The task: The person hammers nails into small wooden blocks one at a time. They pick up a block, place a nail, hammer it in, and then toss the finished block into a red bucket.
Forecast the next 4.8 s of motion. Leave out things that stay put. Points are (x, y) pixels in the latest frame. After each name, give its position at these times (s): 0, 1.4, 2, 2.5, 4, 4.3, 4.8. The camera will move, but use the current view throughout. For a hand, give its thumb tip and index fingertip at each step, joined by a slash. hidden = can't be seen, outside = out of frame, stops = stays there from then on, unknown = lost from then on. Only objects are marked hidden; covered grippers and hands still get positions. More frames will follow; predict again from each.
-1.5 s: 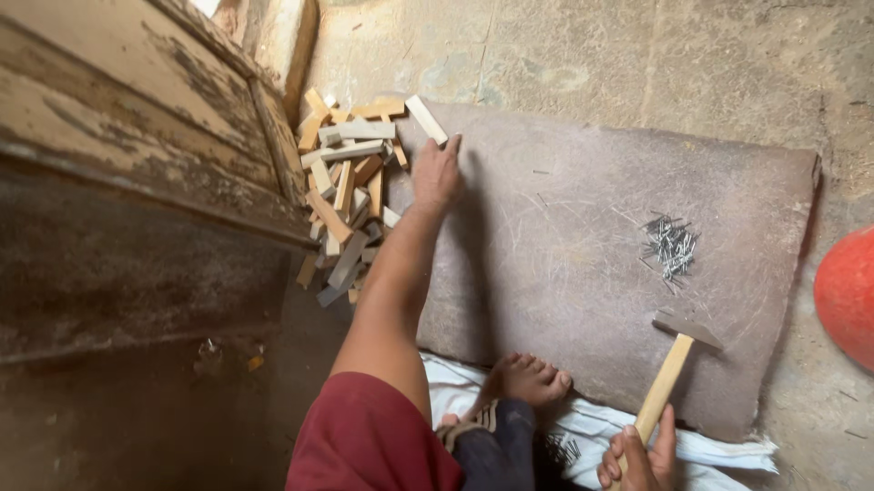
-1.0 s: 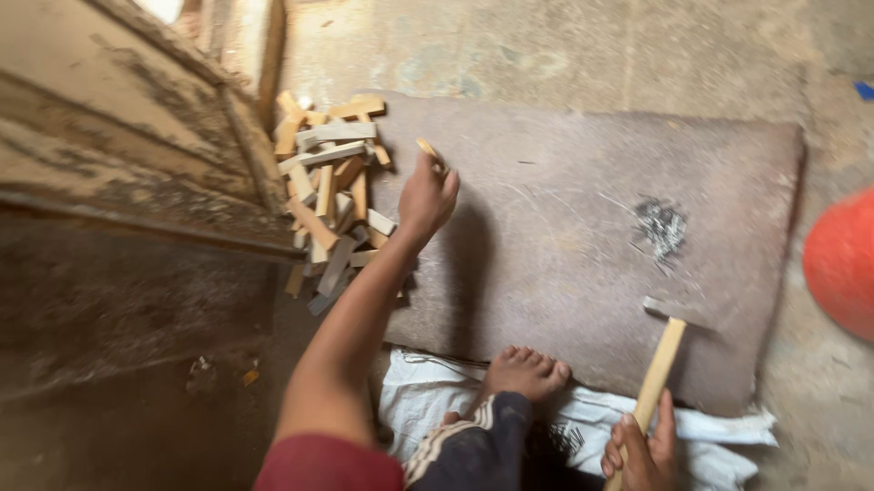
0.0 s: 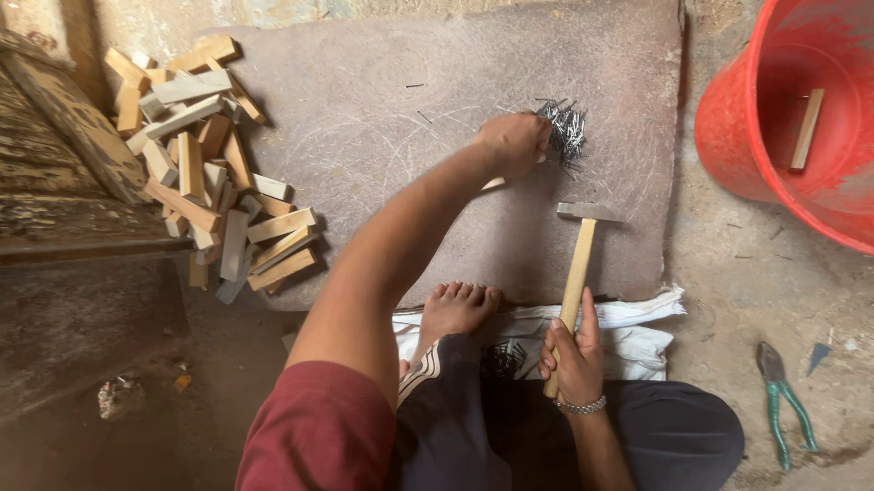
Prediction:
hammer with wooden handle: (578, 273) (551, 276) (556, 277) (538, 246) (576, 283) (577, 283) (585, 286)
light tan wooden block: (489, 183) (458, 193) (452, 194) (448, 188) (470, 191) stops
left hand: (542, 154)/(534, 150) (473, 184)/(480, 182) (481, 180)/(485, 172) (484, 186)/(484, 161) (442, 177)/(416, 179) (471, 196)/(469, 186) (564, 178)/(564, 175)
right hand: (556, 322)/(584, 286) (534, 333)/(560, 293) (558, 327)/(553, 291) (539, 308)/(564, 262) (552, 342)/(585, 308) stops

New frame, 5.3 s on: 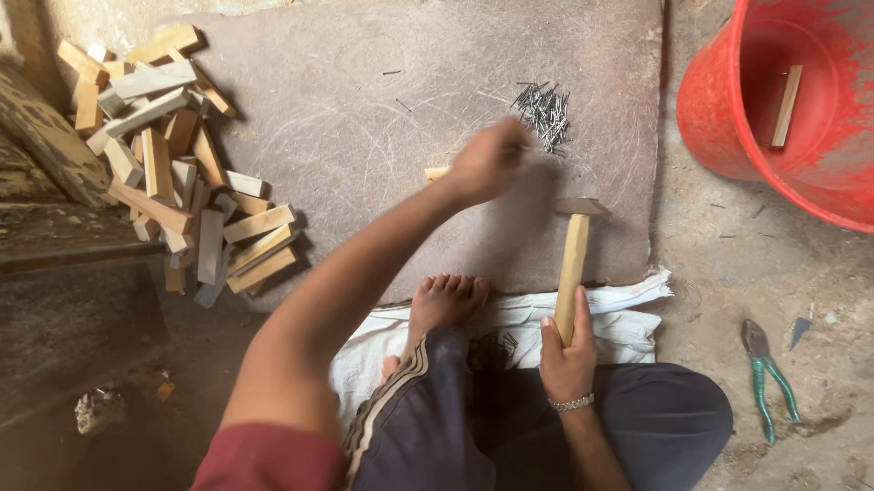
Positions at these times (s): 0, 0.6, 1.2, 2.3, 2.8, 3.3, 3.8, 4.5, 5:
hammer with wooden handle: (572, 266) (544, 240) (550, 252) (524, 215) (575, 267) (578, 263) (572, 263) (581, 262) (580, 264)
light tan wooden block: (451, 173) (455, 170) (455, 169) (462, 170) (482, 148) hidden hidden (799, 121) (799, 121)
pale wide wooden block: (258, 224) (258, 224) (258, 224) (258, 224) (258, 224) (258, 224) (264, 204) (396, 187) (476, 177)
left hand: (518, 158)/(527, 143) (490, 157)/(495, 154) (493, 157)/(496, 154) (468, 170)/(478, 120) (481, 171)/(475, 161) (526, 182)/(536, 153) (290, 201)/(275, 193) (495, 172)/(501, 152) (492, 183)/(491, 171)
right hand: (546, 319)/(583, 287) (526, 296)/(557, 256) (530, 316)/(562, 277) (517, 276)/(540, 240) (546, 317)/(582, 286) (549, 313)/(584, 279) (545, 313)/(579, 278) (555, 312)/(588, 280) (555, 314)/(589, 284)

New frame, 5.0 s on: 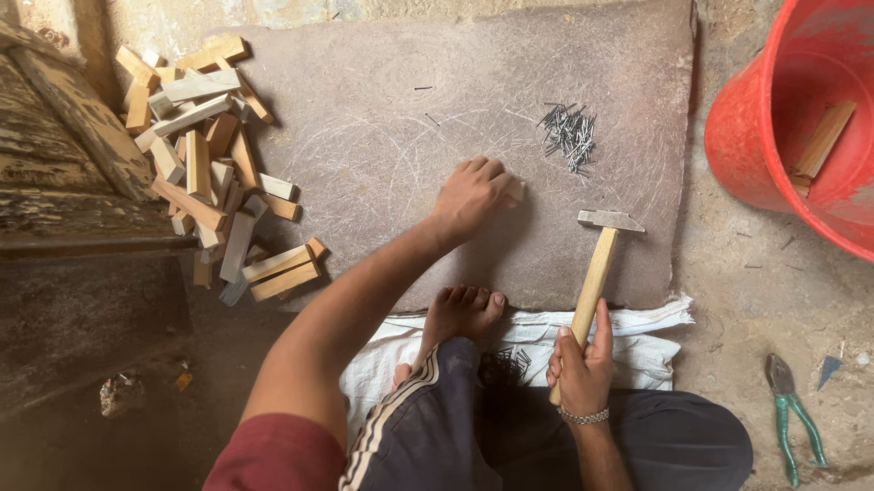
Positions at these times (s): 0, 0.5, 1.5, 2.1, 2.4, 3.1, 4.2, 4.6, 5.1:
hammer with wooden handle: (593, 282) (596, 286) (565, 296) (565, 295) (563, 274) (645, 243) (597, 287) (598, 287) (554, 255)
left hand: (507, 198)/(506, 187) (549, 131)/(541, 133) (522, 178)/(532, 171) (526, 181)/(533, 175) (528, 185)/(532, 165) (511, 203)/(509, 139) (534, 161)/(522, 161) (555, 153)/(546, 162) (520, 177)/(525, 163)
right hand: (565, 331)/(602, 303) (565, 334)/(604, 305) (542, 353)/(578, 317) (541, 353)/(576, 316) (545, 337)/(580, 301) (585, 307)/(645, 282) (565, 339)/(605, 309) (566, 339)/(606, 310) (539, 316)/(570, 281)

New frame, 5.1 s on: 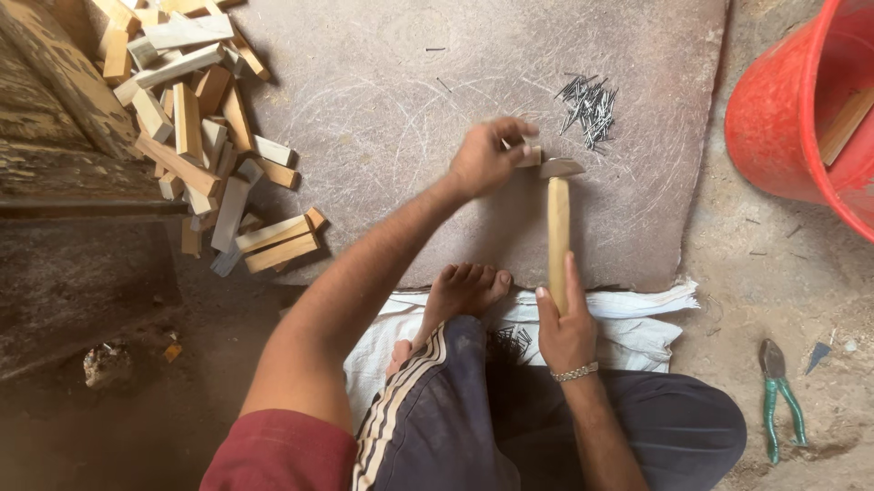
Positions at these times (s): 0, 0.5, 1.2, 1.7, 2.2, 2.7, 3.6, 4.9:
hammer with wooden handle: (559, 232) (579, 262) (579, 263) (593, 203) (596, 208) (600, 264) (599, 255) (597, 266)
pale wide wooden block: (505, 157) (498, 155) (497, 157) (498, 160) (498, 161) (506, 155) hidden (841, 111)
orange-brown wooden block: (281, 252) (281, 252) (281, 252) (281, 252) (281, 252) (281, 252) hidden (500, 174)
left hand: (528, 150)/(534, 136) (528, 145)/(534, 139) (532, 150)/(535, 144) (532, 163)/(524, 105) (510, 159)/(515, 105) (496, 171)/(501, 152) (277, 211)/(296, 186) (502, 190)/(501, 172)
right hand: (542, 293)/(574, 258) (554, 321)/(590, 288) (553, 319)/(591, 287) (562, 271)/(601, 234) (565, 270)/(607, 243) (570, 324)/(606, 291) (566, 316)/(604, 278) (566, 318)/(603, 283)

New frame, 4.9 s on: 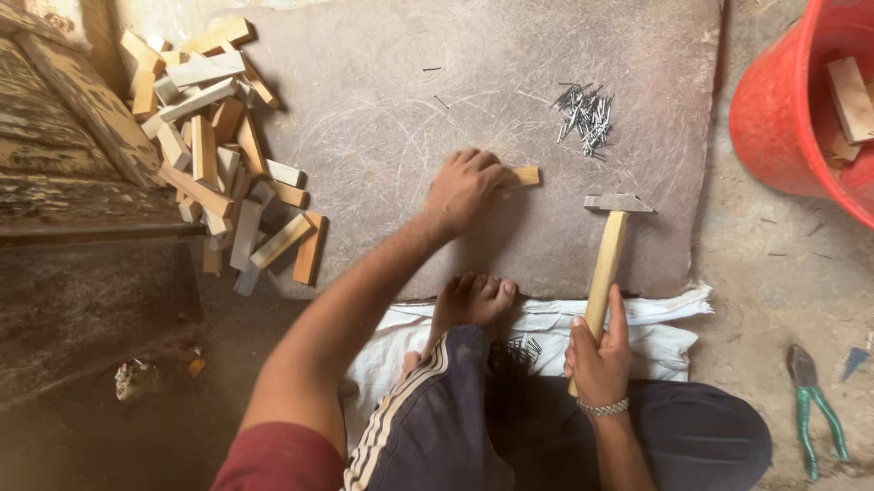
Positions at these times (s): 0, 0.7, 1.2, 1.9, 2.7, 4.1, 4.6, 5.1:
hammer with wooden handle: (605, 267) (603, 266) (555, 235) (588, 266) (582, 261) (580, 253) (602, 263) (629, 262)
orange-brown wooden block: (505, 179) (519, 179) (504, 180) (482, 176) (483, 177) (484, 181) (473, 170) (505, 172)
left hand: (507, 194)/(505, 176) (573, 128)/(555, 135) (505, 178)/(510, 176) (517, 164)/(521, 157) (519, 170)/(524, 167) (497, 191)/(504, 127) (506, 154)/(505, 126) (501, 179)/(499, 161)
right hand: (574, 321)/(613, 285) (573, 319)/(613, 285) (541, 296)/(571, 255) (564, 326)/(600, 286) (563, 314)/(601, 273) (548, 296)/(576, 272) (577, 324)/(614, 291) (590, 317)/(632, 284)

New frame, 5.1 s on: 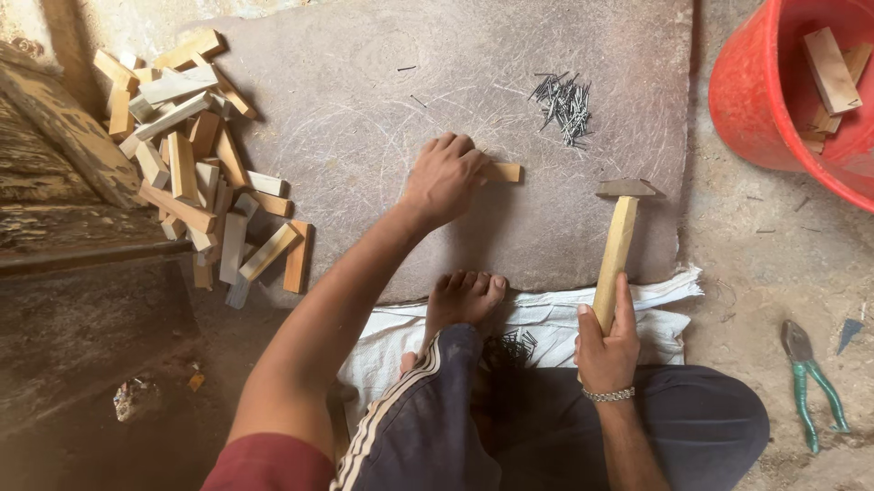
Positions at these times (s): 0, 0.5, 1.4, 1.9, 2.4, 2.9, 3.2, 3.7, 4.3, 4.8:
hammer with wooden handle: (615, 252) (607, 253) (567, 261) (570, 260) (572, 229) (605, 208) (542, 223) (598, 266) (598, 252) (593, 256)
left hand: (484, 178)/(481, 161) (542, 128)/(533, 123) (515, 161)/(521, 150) (513, 159)/(518, 155) (518, 167)/(522, 143) (511, 172)/(498, 116) (490, 170)/(497, 116) (488, 168)/(490, 162) (617, 165)/(616, 124) (282, 239)/(262, 232)
right hand: (580, 309)/(619, 274) (575, 310)/(617, 275) (548, 322)/(578, 284) (551, 319)/(583, 283) (556, 301)/(588, 260) (575, 285)/(613, 254) (539, 282)/(558, 249) (566, 319)/(604, 282) (574, 311)/(613, 273) (568, 311)/(604, 271)

